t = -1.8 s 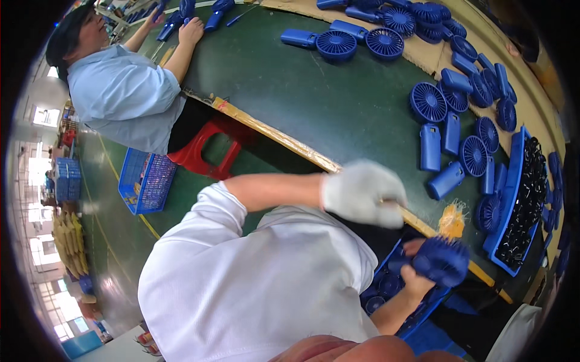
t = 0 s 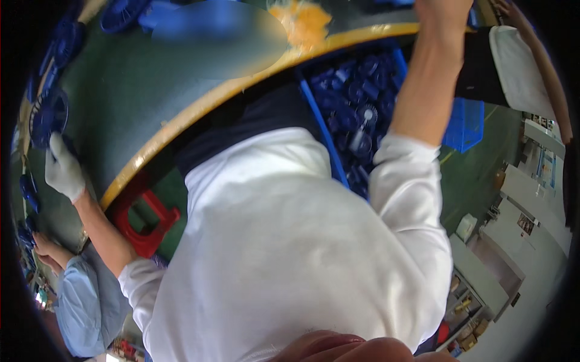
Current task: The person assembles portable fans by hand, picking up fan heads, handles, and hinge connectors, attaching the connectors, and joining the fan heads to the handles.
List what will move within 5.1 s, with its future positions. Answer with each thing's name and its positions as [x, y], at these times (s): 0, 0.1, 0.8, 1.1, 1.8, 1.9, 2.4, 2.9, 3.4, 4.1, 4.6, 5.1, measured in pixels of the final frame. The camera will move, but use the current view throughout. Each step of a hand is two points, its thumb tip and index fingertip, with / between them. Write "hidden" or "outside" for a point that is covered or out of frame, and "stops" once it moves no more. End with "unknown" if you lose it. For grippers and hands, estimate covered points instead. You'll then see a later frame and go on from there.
blue portable fan: [365, 125] [365, 125] [365, 125] [365, 125] [365, 125] [365, 125] [373, 122] [379, 111] [370, 95] [358, 83] [335, 104] [336, 105]
blue portable fan: [51, 125] [46, 135] [130, 123] [176, 91] [148, 62] [146, 63] [145, 69] [155, 62] [282, 124] [271, 139] [256, 156] [250, 130]
black hinge connector: hidden hidden hidden hidden hidden hidden hidden [369, 119] [347, 106] [320, 104] hidden hidden
black hinge connector: hidden hidden [174, 165] [190, 136] [163, 89] [163, 92] [164, 99] [178, 96] [277, 165] [280, 167] [266, 189] [263, 170]
left hand: [56, 134]/[60, 142] [46, 152]/[58, 146] [170, 140]/[161, 119] [207, 124]/[192, 100] [133, 94]/[178, 76] [137, 98]/[177, 78] [141, 111]/[176, 86] [157, 108]/[181, 80] [302, 189]/[298, 157] [301, 176]/[290, 138] [287, 200]/[279, 173] [287, 191]/[279, 156]
right hand: outside outside [183, 167]/[178, 158] [198, 129]/[203, 121] [369, 130]/[374, 133] [364, 126]/[370, 129] [372, 116]/[372, 116] [389, 114]/[360, 86] [380, 94]/[342, 52] [348, 116]/[296, 90] [289, 135]/[267, 98] [294, 153]/[272, 105]

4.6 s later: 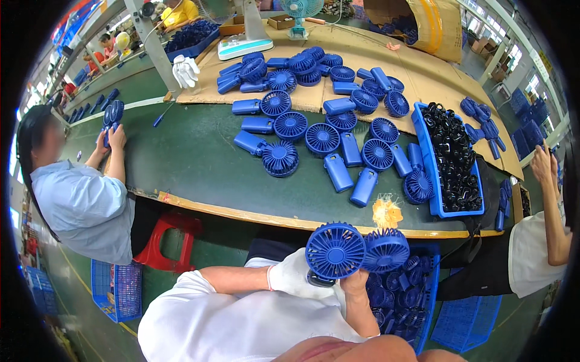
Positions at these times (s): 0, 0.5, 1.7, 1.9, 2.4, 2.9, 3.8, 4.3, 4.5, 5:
blue portable fan: [382, 252] [381, 255] [399, 299] hidden hidden hidden hidden hidden hidden hidden
blue portable fan: [333, 255] [341, 240] [354, 260] [374, 277] [383, 346] hidden hidden hidden hidden hidden
blue portable fan: [272, 154] [272, 154] [272, 154] [272, 154] [272, 154] [280, 156] [292, 194] stops
black hinge connector: [321, 280] [328, 267] hidden hidden hidden hidden hidden hidden hidden hidden
left hand: [328, 292]/[333, 276] [334, 285]/[340, 266] [321, 278]/[333, 258] [328, 271]/[341, 247] [308, 224]/[314, 203] [270, 162]/[263, 148] [280, 202]/[275, 184] [273, 202]/[274, 180] [282, 201]/[277, 184] [281, 204]/[269, 191]
right hand: [351, 259]/[348, 238] [348, 269]/[348, 243] [347, 281]/[357, 266] [362, 294]/[372, 287] [373, 345]/[382, 344] [440, 170]/[444, 173] [444, 149]/[442, 141] [442, 148]/[444, 145] [449, 154]/[454, 154] [459, 156]/[464, 149]

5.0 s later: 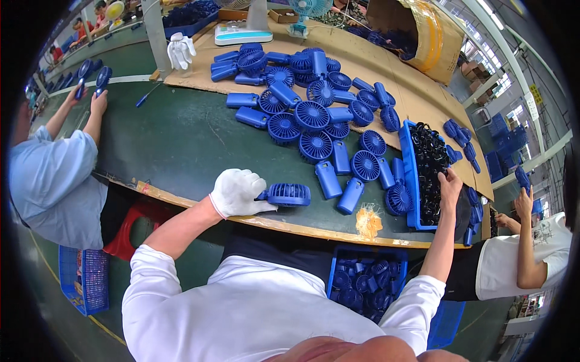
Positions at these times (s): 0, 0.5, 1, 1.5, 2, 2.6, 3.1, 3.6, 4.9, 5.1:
blue portable fan: [281, 195] [274, 158] [316, 196] [325, 217] [377, 219] [351, 217] [367, 282] hidden hidden hidden
blue portable fan: [275, 125] [275, 125] [275, 125] [275, 125] [275, 125] [275, 125] [275, 125] [271, 125] [266, 157] [240, 138]
black hinge connector: [444, 172] [320, 210] [301, 220] [316, 237] [354, 233] hidden hidden hidden hidden hidden
black hinge connector: hidden hidden hidden hidden hidden hidden hidden hidden [404, 175] [341, 185]
left hand: [267, 206]/[257, 193] [286, 193]/[288, 182] [315, 227]/[310, 213] [312, 234]/[318, 242] [341, 245]/[339, 228] [320, 234]/[320, 227] [277, 161]/[279, 144] [262, 129]/[257, 116] [261, 172]/[249, 172] [245, 154]/[253, 155]
right hand: [437, 176]/[442, 170] [320, 214]/[325, 201] [325, 221]/[316, 223] [324, 234]/[310, 213] [374, 247]/[346, 203] [332, 233]/[349, 211] [359, 286]/[366, 286] [403, 209]/[406, 211] [396, 178]/[402, 169] [331, 192]/[341, 180]

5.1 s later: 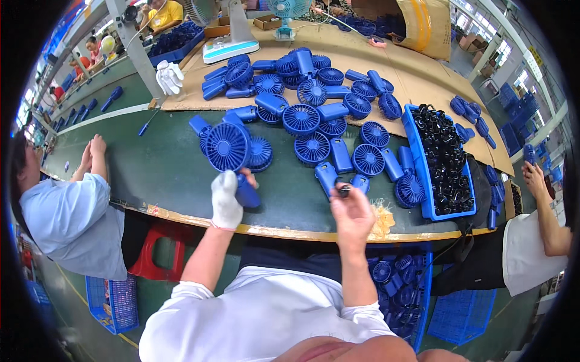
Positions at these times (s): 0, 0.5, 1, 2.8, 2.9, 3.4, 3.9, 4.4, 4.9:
blue portable fan: [232, 157] [285, 180] [293, 182] [375, 203] [370, 196] [381, 272] hidden hidden hidden
blue portable fan: [207, 133] [207, 133] [207, 133] [207, 133] [207, 133] [207, 133] [219, 163] [228, 172] [230, 177]
black hinge connector: [343, 190] [293, 210] [282, 207] [366, 200] hidden hidden hidden hidden hidden
left hand: [237, 173]/[248, 172] [291, 216]/[288, 198] [297, 210]/[290, 199] [340, 217]/[339, 194] [334, 218]/[331, 195] [197, 141]/[195, 135] [216, 182]/[209, 150] [220, 187]/[206, 176] [220, 193]/[208, 183]
right hand: [334, 199]/[342, 184] [292, 216]/[295, 204] [304, 202]/[293, 211] [386, 212]/[362, 189] [367, 211]/[338, 194] [366, 280]/[370, 280] [407, 234]/[412, 233] [430, 163]/[429, 161] [450, 149]/[447, 152]

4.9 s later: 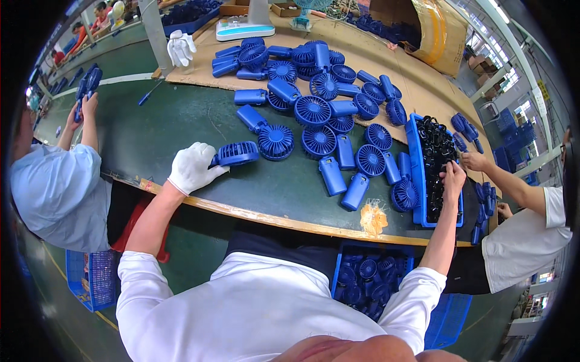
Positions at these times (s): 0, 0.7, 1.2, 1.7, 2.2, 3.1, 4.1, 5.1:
blue portable fan: [233, 155] [271, 180] [285, 172] [331, 188] [333, 211] [358, 294] hidden hidden
blue portable fan: [269, 136] [269, 136] [269, 136] [269, 136] [269, 136] [269, 136] [275, 135] [314, 184]
black hinge connector: [448, 167] [271, 204] [278, 199] [324, 199] hidden hidden hidden hidden
left hand: [221, 169]/[210, 158] [254, 194]/[272, 204] [286, 197]/[283, 203] [311, 179]/[325, 208] [298, 203]/[303, 192] [316, 268]/[334, 255] [264, 132]/[265, 115] [295, 205]/[285, 181]
right hand: [446, 162]/[443, 164] [284, 204]/[284, 197] [286, 218]/[292, 213] [353, 200]/[317, 206] [324, 238]/[334, 212] [362, 284]/[356, 290] [422, 147]/[429, 153] [414, 175]/[418, 167]

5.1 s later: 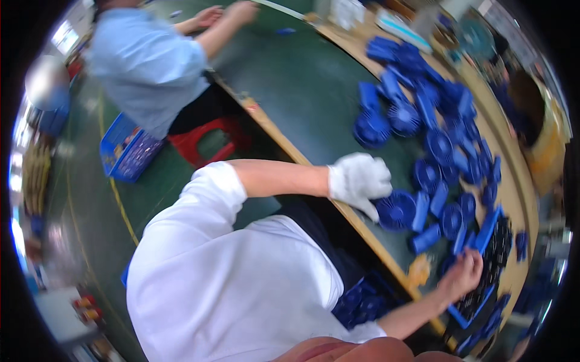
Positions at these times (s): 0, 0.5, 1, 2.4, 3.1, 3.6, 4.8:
blue portable fan: [393, 208] [391, 187] [398, 168] [370, 270] hidden hidden hidden
blue portable fan: [371, 121] [371, 121] [371, 121] [371, 121] [371, 121] [358, 153] [345, 85]
left hand: [370, 216]/[375, 190] [373, 193]/[360, 180] [388, 187]/[388, 190] [364, 223]/[365, 216] [347, 101]/[355, 90] [343, 161]/[358, 134] [340, 99]/[344, 101]
right hand: [467, 255]/[473, 250] [381, 226]/[380, 228] [406, 220]/[400, 210] [355, 266]/[382, 259] [355, 308]/[360, 310] [484, 243]/[485, 250] [469, 248]/[473, 249]

